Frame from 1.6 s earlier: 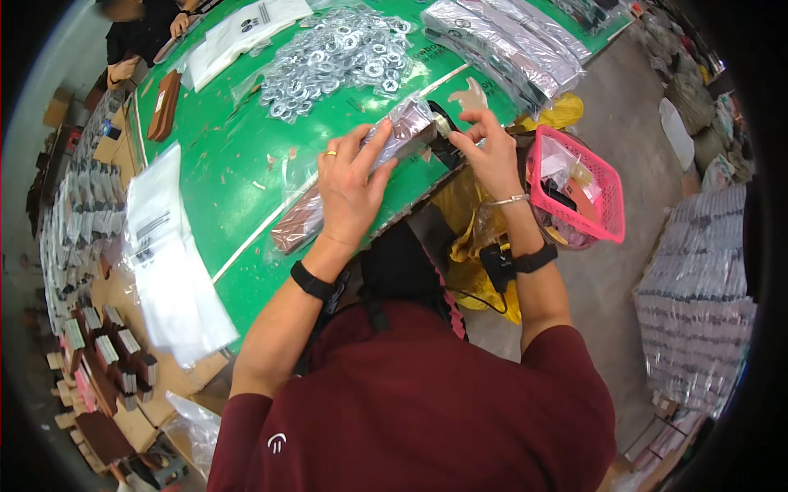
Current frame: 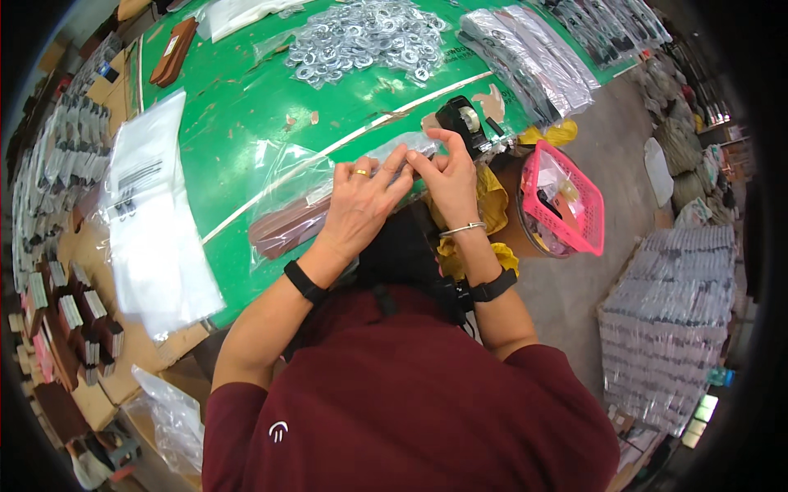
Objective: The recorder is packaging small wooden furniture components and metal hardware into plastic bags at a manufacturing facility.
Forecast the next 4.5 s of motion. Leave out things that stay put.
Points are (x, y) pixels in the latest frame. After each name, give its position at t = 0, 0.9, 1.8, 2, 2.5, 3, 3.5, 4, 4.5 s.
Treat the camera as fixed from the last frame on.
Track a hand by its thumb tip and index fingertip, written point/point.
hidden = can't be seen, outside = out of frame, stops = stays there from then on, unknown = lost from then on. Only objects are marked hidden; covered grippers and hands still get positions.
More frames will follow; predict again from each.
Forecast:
brown wooden slats in a clear plastic bag: (345, 197) (334, 177) (240, 198) (241, 194) (251, 202) (260, 202) (251, 208) (264, 213) (267, 212)
left hand: (388, 189)/(408, 164) (380, 173)/(381, 143) (223, 262)/(202, 221) (248, 253)/(188, 209) (245, 204)/(221, 180) (239, 177)/(241, 176) (271, 205)/(257, 184) (264, 191)/(267, 191) (239, 223)/(231, 212)
right hand: (411, 157)/(429, 138) (406, 155)/(421, 127) (341, 218)/(330, 192) (304, 168)/(296, 131) (300, 126)/(299, 137) (315, 122)/(314, 113) (320, 167)/(310, 146) (318, 158)/(320, 155) (309, 148)/(313, 144)

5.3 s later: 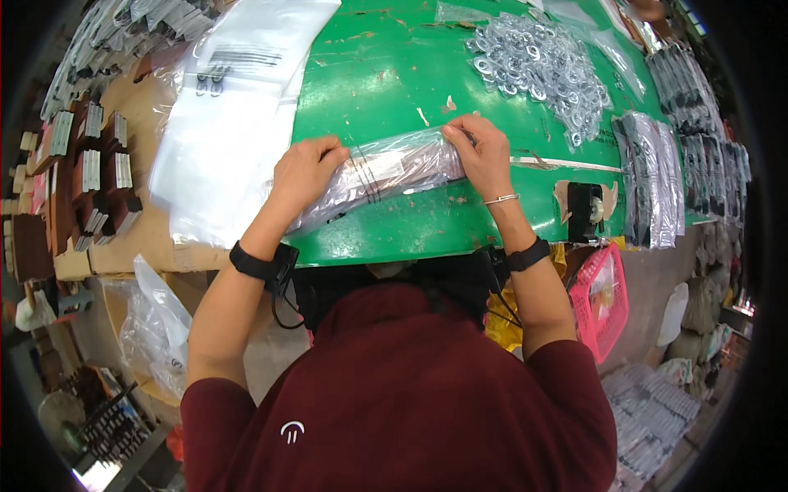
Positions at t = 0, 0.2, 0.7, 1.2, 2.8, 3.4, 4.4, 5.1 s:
brown wooden slats in a clear plastic bag: (372, 176) (371, 178) (373, 176) (405, 166) (413, 169) (435, 164) (434, 165) (439, 197)
left hand: (345, 149)/(334, 159) (345, 149)/(335, 161) (354, 148)/(344, 157) (396, 158)/(387, 153) (396, 190)/(410, 165) (407, 187)/(419, 168) (412, 184)/(424, 164) (430, 221)/(446, 210)
right hand: (448, 130)/(452, 131) (448, 131)/(451, 133) (464, 138)/(465, 137) (498, 166)/(499, 164) (421, 152)/(430, 152) (573, 221)/(598, 212) (561, 239)/(560, 241) (453, 182)/(459, 175)

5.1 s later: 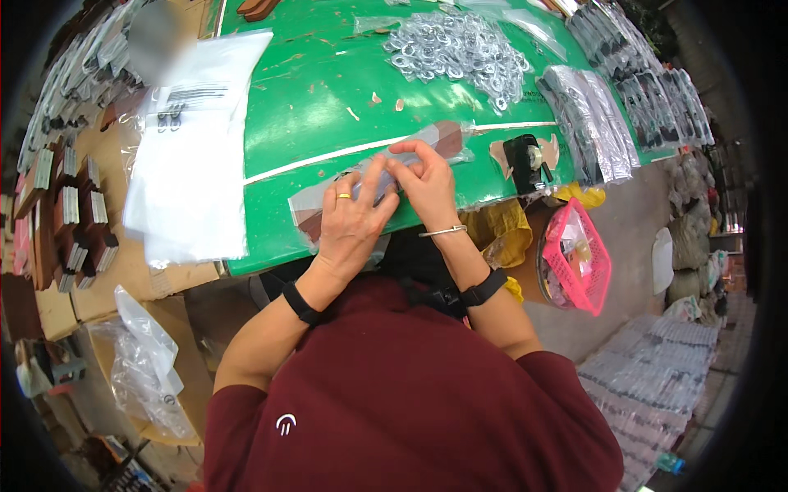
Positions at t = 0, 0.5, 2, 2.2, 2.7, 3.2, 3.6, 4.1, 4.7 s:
brown wooden slats in a clear plastic bag: (379, 180) (377, 177) (351, 166) (351, 164) (356, 168) (357, 170) (357, 171) (349, 171) (350, 199)
left hand: (376, 203)/(388, 188) (375, 194)/(387, 179) (327, 196)/(331, 165) (345, 188)/(361, 139) (398, 169)/(422, 148) (397, 171)/(422, 149) (396, 171)/(419, 148) (396, 172)/(423, 150) (400, 185)/(430, 164)
right hand: (389, 163)/(395, 157) (399, 171)/(409, 148) (433, 142)/(432, 142) (431, 141)/(431, 140) (443, 140)/(450, 134) (520, 176)/(539, 171) (544, 209)/(547, 205) (523, 207)/(524, 210) (429, 157)/(428, 158)

